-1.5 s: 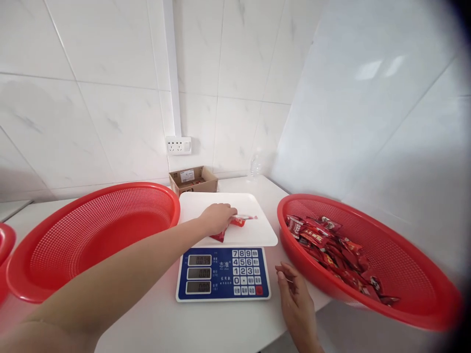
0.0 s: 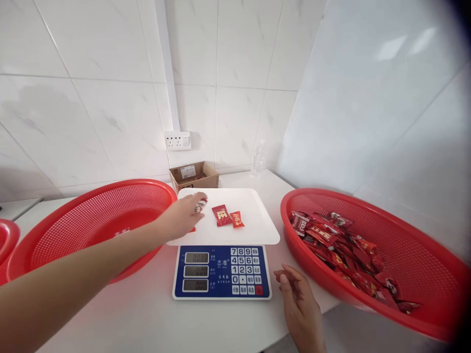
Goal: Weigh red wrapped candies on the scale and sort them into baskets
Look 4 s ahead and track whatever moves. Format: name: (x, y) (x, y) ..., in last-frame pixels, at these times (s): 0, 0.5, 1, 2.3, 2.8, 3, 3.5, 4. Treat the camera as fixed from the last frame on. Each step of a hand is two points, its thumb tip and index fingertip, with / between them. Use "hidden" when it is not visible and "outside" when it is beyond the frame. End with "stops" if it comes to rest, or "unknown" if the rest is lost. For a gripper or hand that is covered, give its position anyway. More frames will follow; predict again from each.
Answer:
orange and red-white candy pair: (198, 209) (167, 222) (137, 234) stops
red packet with gold print: hidden hidden hidden hidden hidden (361, 247) (226, 210) (198, 218)
left hand: (203, 212)/(206, 202) (179, 211)/(177, 195) (253, 230)/(251, 220) unknown
right hand: (283, 276)/(282, 268) (282, 276)/(281, 267) (282, 276)/(281, 267) (334, 257)/(326, 242) (333, 259)/(333, 259) (353, 221)/(359, 236) (227, 189)/(233, 197) (207, 218)/(199, 218)

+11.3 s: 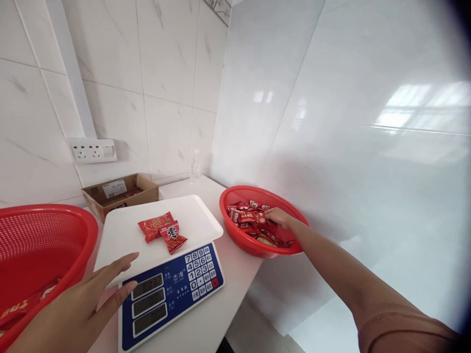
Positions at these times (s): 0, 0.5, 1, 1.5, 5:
red packet with gold lettering: (252, 217) (245, 201) (153, 245) (147, 254) (147, 254)
right hand: (259, 209)/(259, 212) (252, 200)/(248, 201) (161, 237)/(156, 240) (166, 231)/(156, 220) (229, 258)/(225, 263)

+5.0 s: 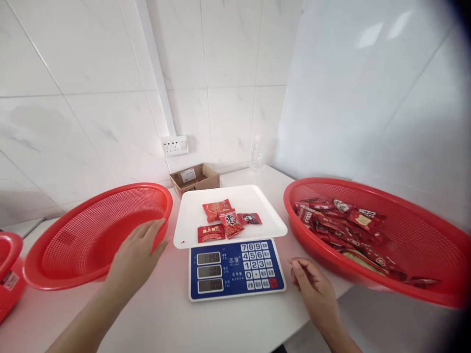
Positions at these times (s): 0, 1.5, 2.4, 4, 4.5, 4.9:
red packet with gold print: (216, 209) (216, 204) hidden (145, 234) stops
red packet with black character: (231, 223) (234, 227) hidden hidden hidden (129, 241)
small red and black candy: (249, 219) (249, 219) (211, 211) hidden hidden hidden
red packet with pale window: hidden hidden hidden hidden (369, 221) (352, 194)
right hand: (293, 260)/(287, 264) (268, 229)/(259, 220) (218, 218)/(211, 209) (358, 262)/(349, 242) (354, 232)/(354, 227) (335, 196)/(341, 197)

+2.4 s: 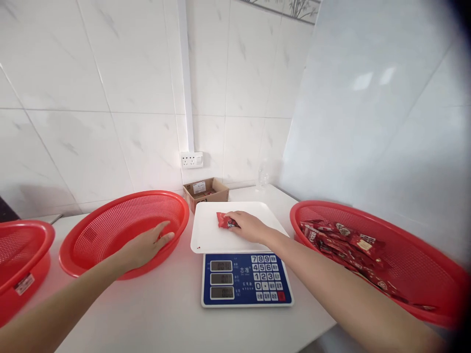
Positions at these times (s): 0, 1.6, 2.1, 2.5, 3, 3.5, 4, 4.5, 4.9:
red packet with pale window: hidden hidden (370, 245) (353, 218) (222, 238) (220, 232) (226, 215) (230, 224) (233, 222)
red packet with floral pattern: hidden hidden hidden (367, 239) (236, 236) (243, 224) (250, 212) (243, 237) (220, 242)
right hand: (232, 229)/(225, 220) (363, 284)/(354, 265) (358, 253)/(358, 250) (339, 217)/(344, 219) (219, 245)/(220, 233) (222, 228)/(227, 228) (232, 215)/(233, 216) (237, 236)/(229, 230) (221, 256)/(207, 216)

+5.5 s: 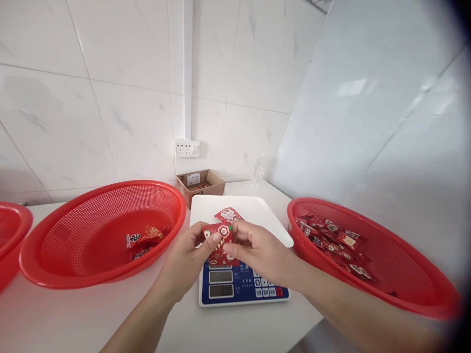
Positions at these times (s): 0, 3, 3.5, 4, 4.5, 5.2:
red packet with floral pattern: (220, 244) (223, 231) stops
plain dark red packet: hidden (339, 232) (279, 221) (241, 225) (243, 230) (243, 230)
red candy with white circle: hidden (349, 251) (303, 245) (261, 236) (259, 281) (315, 332)
left hand: (224, 231)/(223, 233) (219, 234)/(214, 225) (211, 225)/(207, 217) (203, 223)/(201, 214) (258, 279)/(256, 268) (300, 334)/(287, 342)
right hand: (220, 243)/(219, 241) (341, 238)/(344, 241) (287, 229)/(299, 237) (250, 223)/(251, 226) (261, 249)/(253, 242) (308, 329)/(307, 329)

